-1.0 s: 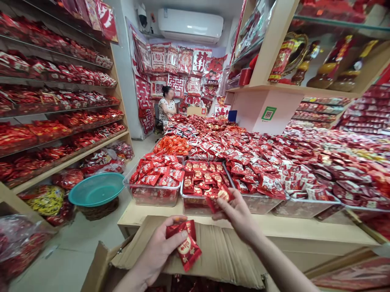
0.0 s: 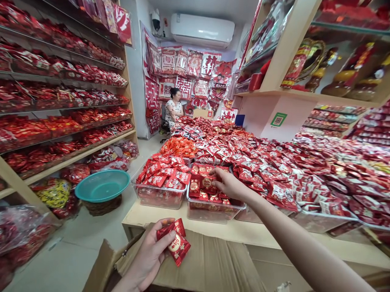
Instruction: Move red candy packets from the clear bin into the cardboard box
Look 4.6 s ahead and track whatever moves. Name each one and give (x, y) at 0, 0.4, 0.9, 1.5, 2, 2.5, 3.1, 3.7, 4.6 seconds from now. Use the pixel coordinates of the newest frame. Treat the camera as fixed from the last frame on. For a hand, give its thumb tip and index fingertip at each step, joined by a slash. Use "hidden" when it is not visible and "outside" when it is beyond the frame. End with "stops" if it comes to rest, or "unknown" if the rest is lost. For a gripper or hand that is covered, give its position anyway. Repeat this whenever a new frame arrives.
handful of red candy packets: (175, 239) (177, 237) (176, 235) (177, 233) (177, 232) (176, 234) (174, 233) (176, 227) (189, 245)
left hand: (174, 231)/(174, 222) (176, 232)/(174, 220) (177, 235)/(174, 219) (177, 233)/(175, 217) (177, 233)/(174, 218) (178, 234)/(174, 218) (178, 236)/(173, 218) (173, 236)/(170, 242) (190, 231)/(190, 219)
right hand: (214, 182)/(209, 176) (215, 182)/(208, 177) (220, 174)/(214, 168) (240, 184)/(231, 184) (241, 189)/(231, 189) (206, 182)/(199, 182) (190, 227)/(188, 220) (207, 237)/(212, 232) (209, 229)/(209, 228)

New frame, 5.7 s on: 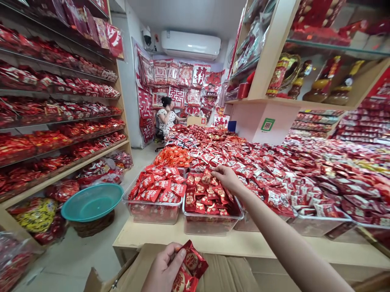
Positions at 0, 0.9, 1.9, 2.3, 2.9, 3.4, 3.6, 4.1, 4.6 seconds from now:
handful of red candy packets: (188, 269) (184, 268) outside outside (179, 287) (179, 285) (180, 288) outside (178, 274)
red and gold candy packet: (193, 260) (189, 252) (194, 252) (210, 199) (192, 200) (193, 205) (193, 205) hidden hidden
left hand: (186, 248)/(187, 258) (180, 245)/(182, 252) (189, 254)/(190, 263) (186, 252)/(187, 257) (186, 253)/(186, 257) (186, 252)/(186, 257) (186, 251)/(187, 255) (183, 249)/(184, 252) (173, 240)/(174, 243)
right hand: (212, 173)/(211, 175) (201, 200)/(198, 201) (199, 249)/(198, 243) (213, 200)/(214, 198) (197, 194)/(198, 195) (194, 185)/(196, 183) (196, 183)/(199, 184) (204, 208)/(201, 210) (202, 219)/(201, 222)

